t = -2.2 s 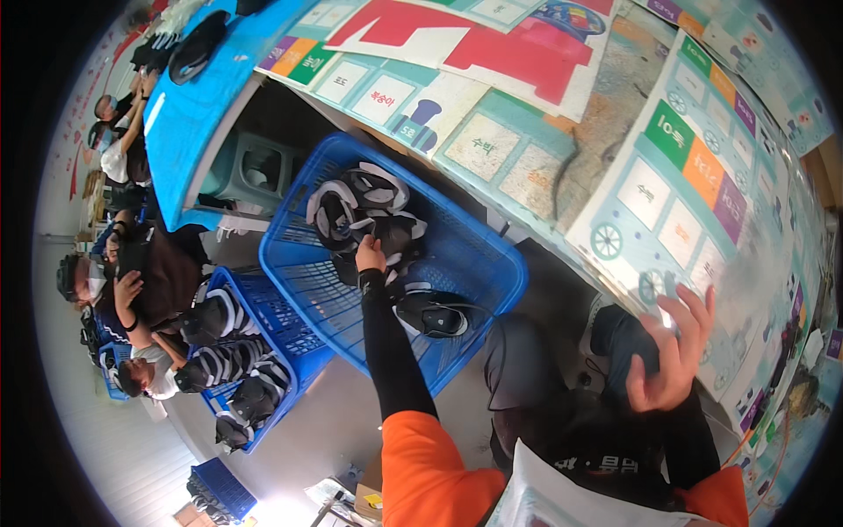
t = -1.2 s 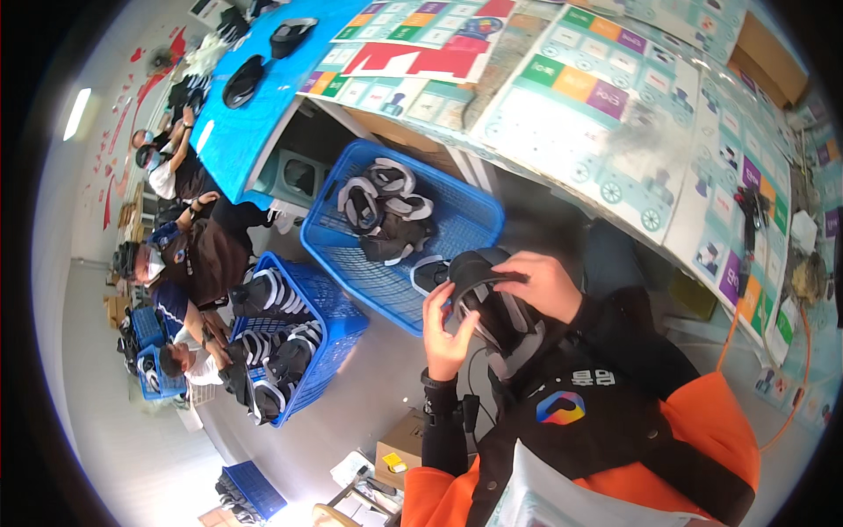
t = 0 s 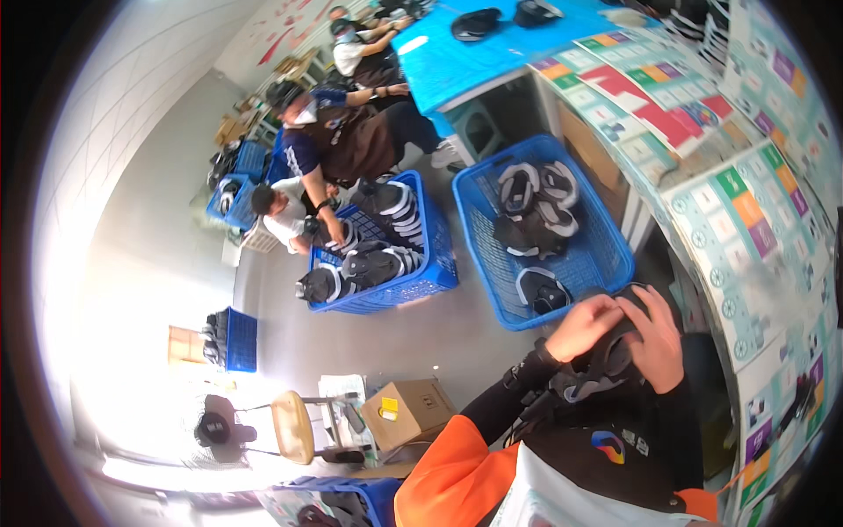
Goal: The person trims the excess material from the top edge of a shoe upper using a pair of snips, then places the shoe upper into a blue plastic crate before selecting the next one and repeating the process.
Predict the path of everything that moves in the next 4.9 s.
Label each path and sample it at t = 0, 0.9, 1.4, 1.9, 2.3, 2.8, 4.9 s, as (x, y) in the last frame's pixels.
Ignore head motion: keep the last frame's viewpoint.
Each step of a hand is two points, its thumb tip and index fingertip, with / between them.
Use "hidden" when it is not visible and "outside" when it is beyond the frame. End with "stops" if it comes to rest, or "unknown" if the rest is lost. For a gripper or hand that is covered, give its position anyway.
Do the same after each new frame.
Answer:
black and grey shoe upper: (603, 356) (771, 234) (774, 249) (773, 254) (774, 255) (772, 253) (770, 250)
red and black pneumatic tool with hose: (800, 399) (811, 402) (803, 358) (764, 318) (771, 312) (768, 304) (750, 307)
left hand: (617, 316)/(619, 311) (771, 205)/(783, 199) (797, 235)/(796, 221) (793, 239)/(792, 223) (792, 241)/(791, 223) (789, 238)/(788, 220) (787, 229)/(784, 213)
right hand: (634, 332)/(626, 300) (798, 371)/(810, 371) (788, 366)/(793, 361) (753, 328)/(752, 321) (760, 318)/(758, 314) (756, 316)/(755, 308) (739, 325)/(738, 321)

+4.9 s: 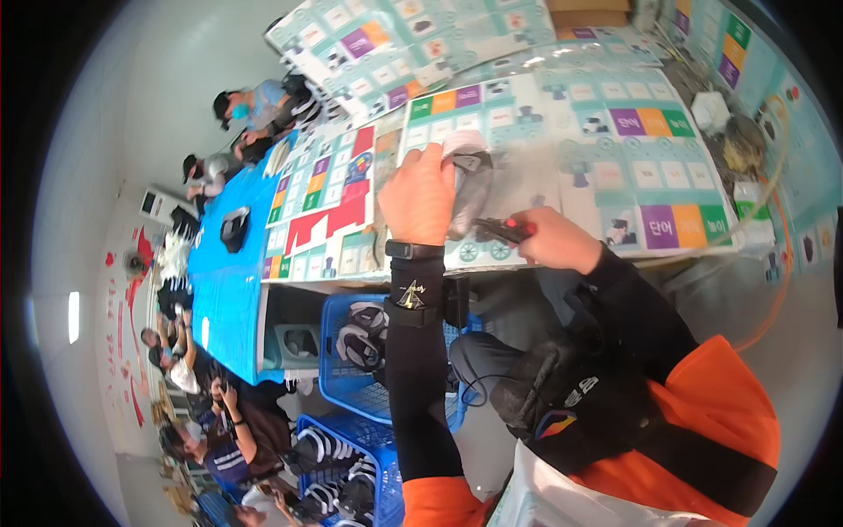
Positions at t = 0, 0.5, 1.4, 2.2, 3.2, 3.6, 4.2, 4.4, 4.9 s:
black and grey shoe upper: (466, 184) (394, 311) (459, 371) (462, 377) (441, 379) (424, 380) (424, 380) (424, 380) hidden
black and grey shoe upper: hidden hidden (403, 361) (403, 361) (461, 364) (500, 373) (505, 377) (509, 376) (444, 331)
red and black pneumatic tool with hose: (507, 231) (631, 128) (631, 152) stops
left hand: (448, 162)/(433, 159) (345, 369)/(352, 357) (461, 377)/(457, 380) (463, 385)/(464, 385) (423, 400)/(398, 379) (457, 399)/(436, 384) (447, 391)/(449, 386) (441, 379)/(450, 378) (429, 405)/(405, 383)
right hand: (520, 248)/(519, 243) (635, 130)/(638, 109) (493, 240)/(474, 229) (496, 249)/(479, 242) (454, 345)/(433, 330) (481, 366)/(462, 350) (474, 351)/(476, 352) (470, 345)/(471, 348) (472, 271)/(455, 252)

